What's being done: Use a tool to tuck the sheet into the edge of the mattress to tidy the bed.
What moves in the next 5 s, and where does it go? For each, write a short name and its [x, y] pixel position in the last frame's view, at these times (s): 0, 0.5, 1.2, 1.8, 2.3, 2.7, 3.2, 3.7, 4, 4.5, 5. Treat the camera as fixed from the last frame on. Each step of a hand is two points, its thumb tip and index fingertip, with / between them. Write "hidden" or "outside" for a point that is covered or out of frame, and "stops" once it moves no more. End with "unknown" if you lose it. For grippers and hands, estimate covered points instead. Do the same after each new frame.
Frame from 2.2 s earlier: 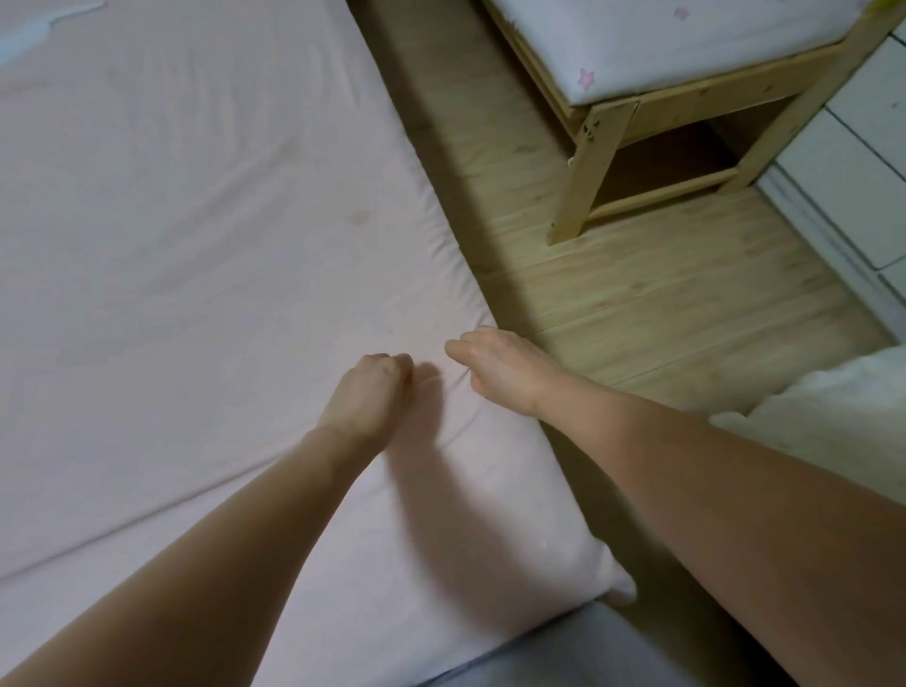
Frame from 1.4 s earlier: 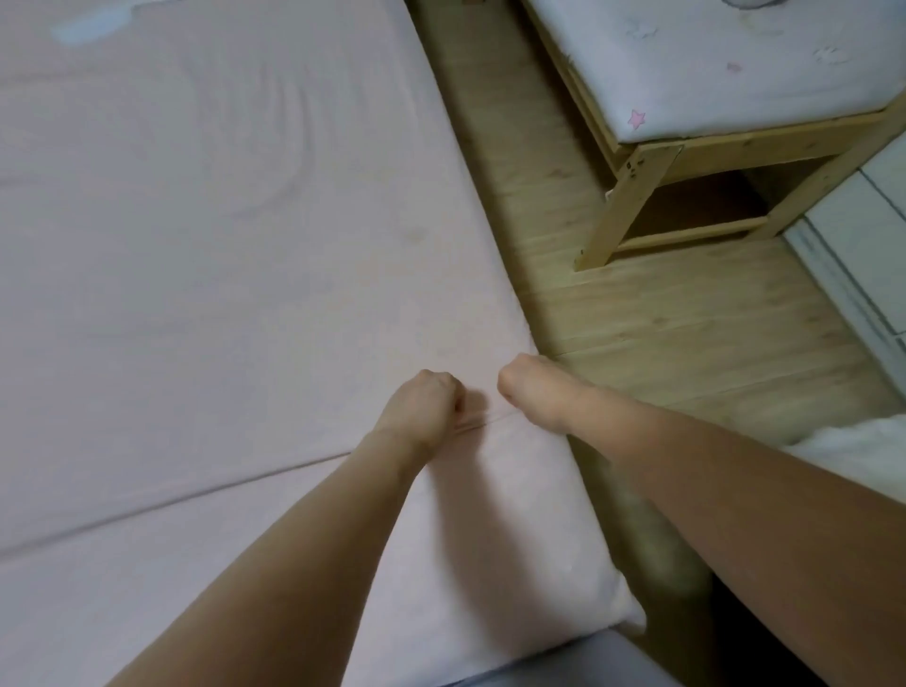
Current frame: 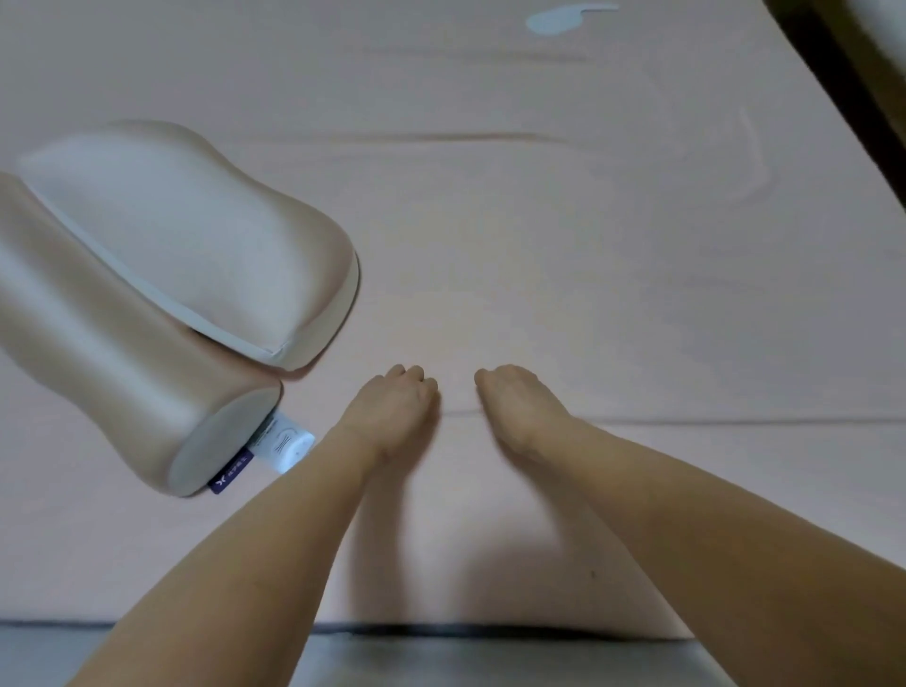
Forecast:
pink bed sheet: [495, 212] [503, 212] [344, 209] [273, 205] [263, 216] [263, 216] [165, 216] [234, 205] [374, 206] [519, 203] [636, 210]
beige satin contour pillow: [156, 290] [156, 290] [139, 269] [157, 165] [157, 165] [157, 165] [157, 165] [157, 165] [157, 165] [157, 165] hidden
left hand: [421, 392]/[425, 392] [406, 437]/[426, 442] [103, 444]/[126, 372] [79, 423]/[107, 384] [110, 413]/[122, 387] [92, 410]/[108, 416] outside [87, 428]/[104, 391] [328, 419]/[342, 402] [507, 414]/[518, 407] [667, 420]/[679, 423]
right hand: [506, 393]/[499, 398] [507, 441]/[488, 444] [133, 318]/[226, 327] [191, 401]/[184, 381] [168, 394]/[172, 399] [179, 429]/[167, 433] [26, 396]/[26, 389] [133, 396]/[137, 389] [428, 416]/[415, 397] [617, 420]/[589, 400] [791, 413]/[764, 405]

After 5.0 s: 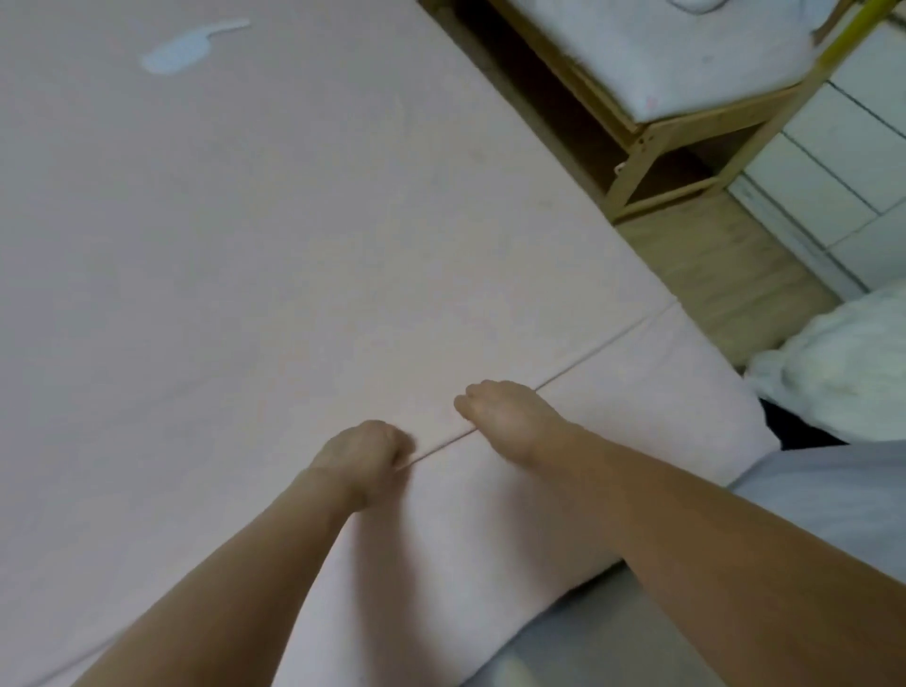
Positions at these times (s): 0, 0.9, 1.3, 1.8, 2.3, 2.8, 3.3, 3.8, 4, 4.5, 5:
pink bed sheet: [269, 269] [462, 236] [514, 238] [518, 222] [444, 288] [472, 284] [552, 271] [572, 262] [589, 264] [589, 275] [589, 279]
left hand: [386, 466]/[394, 467] [667, 297]/[653, 306] [678, 299]/[668, 309] [617, 405]/[607, 366] [573, 431]/[591, 428] [671, 394]/[668, 380] [698, 375]/[700, 374] [695, 373]/[700, 373] [692, 367]/[698, 369] [696, 370]/[716, 375] [704, 380]/[712, 383]
right hand: [485, 406]/[469, 404] [680, 292]/[665, 307] [682, 299]/[671, 308] [679, 359]/[660, 349] [657, 389]/[652, 391] [738, 366]/[713, 356] [734, 360]/[734, 364] [751, 391]/[740, 373] [753, 406]/[746, 390] [758, 407]/[746, 408] [784, 432]/[795, 429]

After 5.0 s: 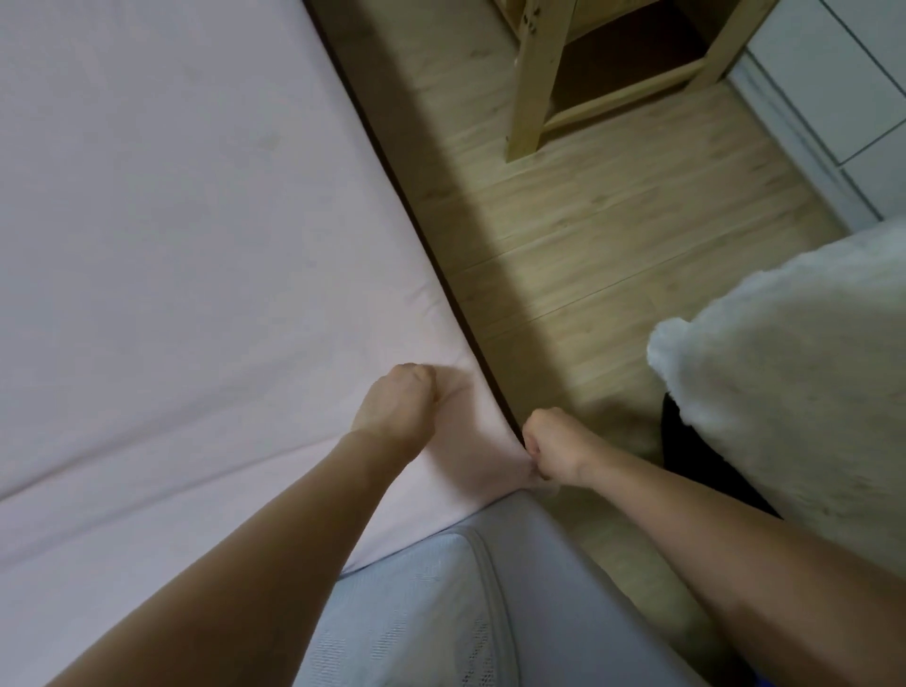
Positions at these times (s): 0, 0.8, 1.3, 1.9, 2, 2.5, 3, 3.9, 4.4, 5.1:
pink bed sheet: [191, 269] [121, 279] outside outside outside outside outside outside outside outside
left hand: [414, 395]/[426, 399] [293, 500]/[280, 457] [179, 530]/[172, 544] [47, 599]/[39, 609] outside outside outside outside outside outside
right hand: [540, 459]/[539, 461] [430, 429]/[420, 435] [259, 492]/[251, 490] [219, 520]/[213, 531] [125, 556]/[113, 562] outside outside outside outside outside

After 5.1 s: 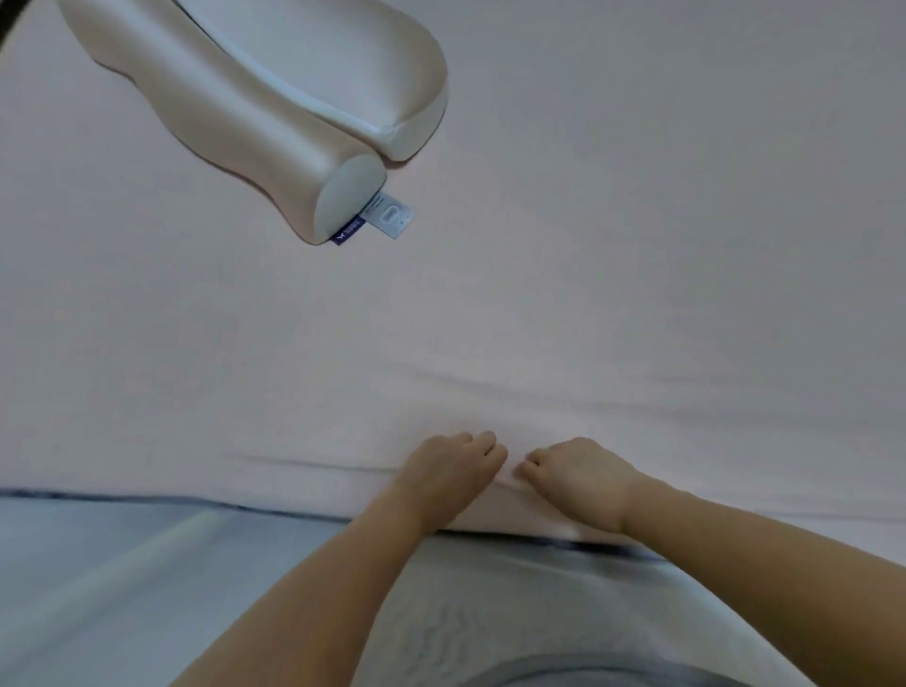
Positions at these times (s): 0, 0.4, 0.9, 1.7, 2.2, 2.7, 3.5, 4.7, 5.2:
pink bed sheet: [524, 234] [587, 268] [626, 291] [733, 302] [804, 338] [822, 343] outside outside outside
left hand: [445, 500]/[468, 485] [457, 524]/[490, 517] [517, 489]/[536, 484] [666, 557]/[659, 564] [717, 532]/[715, 529] [723, 553]/[728, 554] outside outside outside
right hand: [538, 470]/[531, 468] [648, 535]/[626, 519] [654, 528]/[635, 511] [798, 538]/[788, 539] [801, 528]/[786, 531] [836, 570]/[830, 580] outside outside unknown

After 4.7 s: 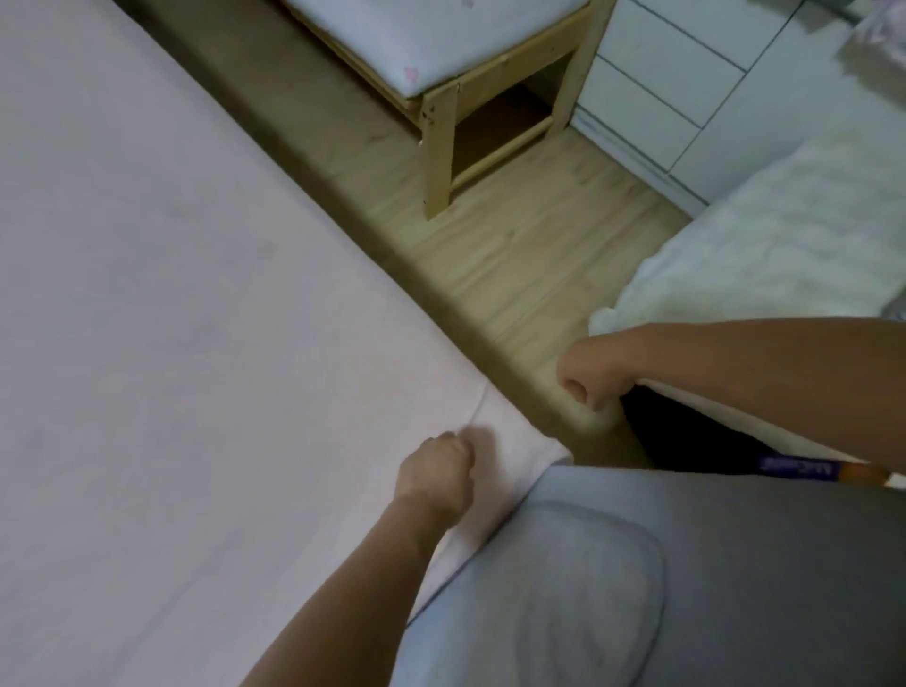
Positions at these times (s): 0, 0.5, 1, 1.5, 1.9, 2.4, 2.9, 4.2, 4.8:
pink bed sheet: [184, 354] [334, 339] [352, 362] [334, 363] [332, 368] [326, 365] [332, 368] outside outside
left hand: [469, 466]/[472, 451] [550, 426]/[535, 412] [552, 415]/[537, 432] [539, 415]/[531, 425] [547, 424]/[535, 426] [539, 444]/[518, 429] [543, 422]/[528, 426] [466, 114]/[431, 144] outside

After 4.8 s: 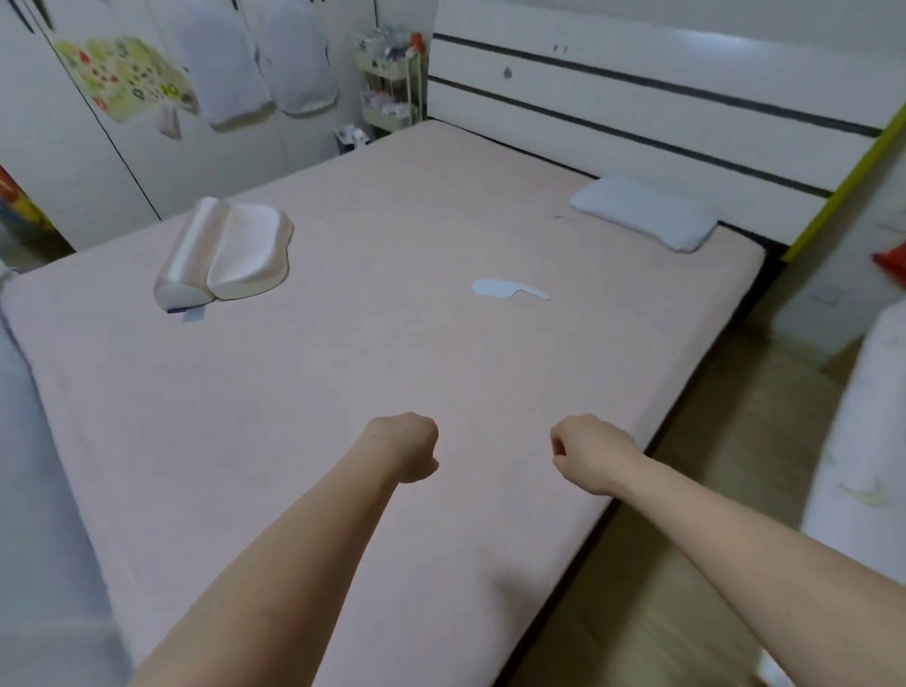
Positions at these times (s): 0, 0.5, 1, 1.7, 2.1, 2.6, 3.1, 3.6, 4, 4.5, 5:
pink bed sheet: [382, 326] [382, 326] [382, 326] [382, 326] [382, 326] [382, 326] [382, 326] [382, 326] [382, 326] [210, 378] [214, 389]
white plastic sheet-tucking paddle: [501, 288] [501, 288] [506, 278] [357, 331] [88, 600] outside outside outside [46, 383] [87, 441] [56, 467]
left hand: [432, 453]/[423, 444] [491, 321]/[482, 318] [503, 317]/[497, 321] [356, 399]/[334, 400] outside outside outside outside [15, 376]/[31, 385] [75, 445]/[74, 448] [65, 459]/[69, 463]
right hand: [573, 452]/[567, 462] [556, 290]/[549, 293] [534, 283]/[527, 276] [395, 313]/[388, 324] [152, 598]/[135, 606] outside outside outside [66, 390]/[63, 393] [96, 437]/[113, 445] [68, 468]/[71, 476]

